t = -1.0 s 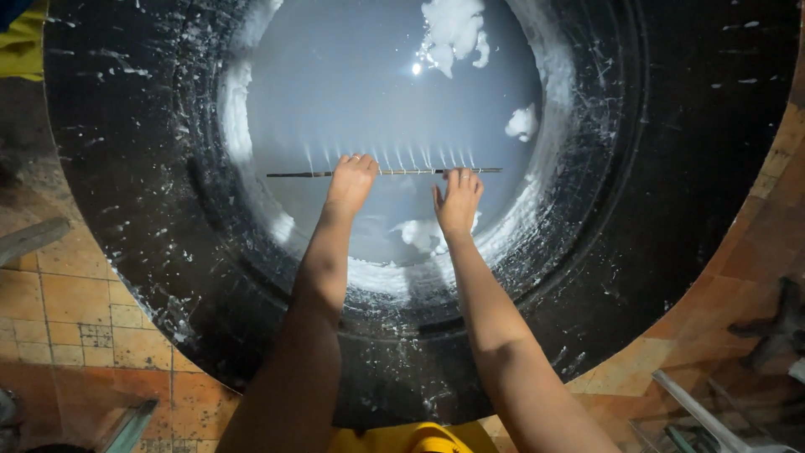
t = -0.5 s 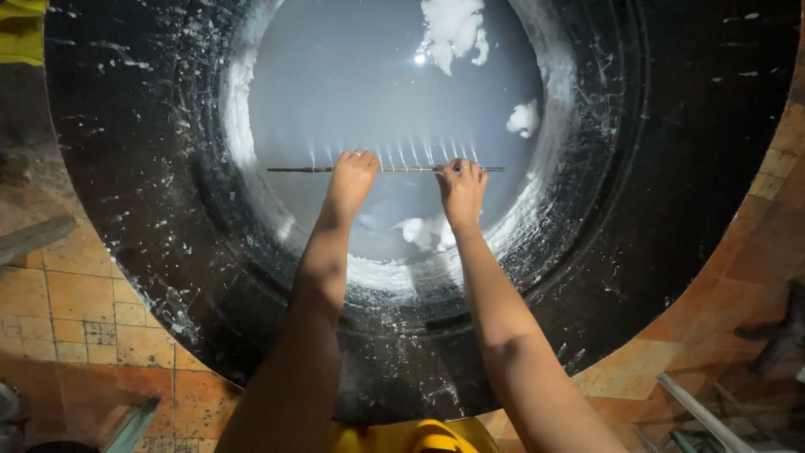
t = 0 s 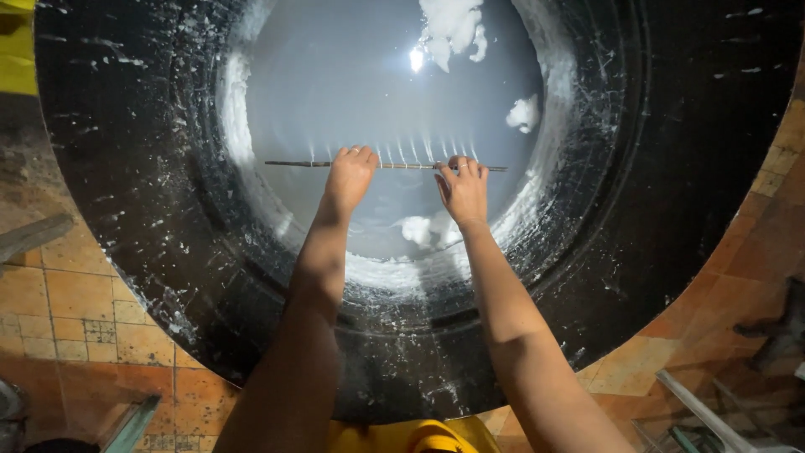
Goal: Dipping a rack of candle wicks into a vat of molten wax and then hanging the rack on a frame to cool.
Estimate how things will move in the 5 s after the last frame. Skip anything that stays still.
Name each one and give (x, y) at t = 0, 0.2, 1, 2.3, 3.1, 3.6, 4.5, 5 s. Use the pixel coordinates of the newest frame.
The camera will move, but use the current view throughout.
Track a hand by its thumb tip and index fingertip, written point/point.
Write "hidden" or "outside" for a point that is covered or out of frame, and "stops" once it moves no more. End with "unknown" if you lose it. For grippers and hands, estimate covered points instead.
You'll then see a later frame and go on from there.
thin rod with hanging candle wicks: (386, 165) (385, 166) (372, 150) hidden (401, 314) (371, 145) (365, 166) (370, 161)
left hand: (369, 159)/(368, 168) (369, 160)/(368, 168) (360, 138)/(359, 147) unknown
right hand: (438, 177)/(441, 169) (441, 179)/(445, 170) (442, 168)/(450, 155) unknown

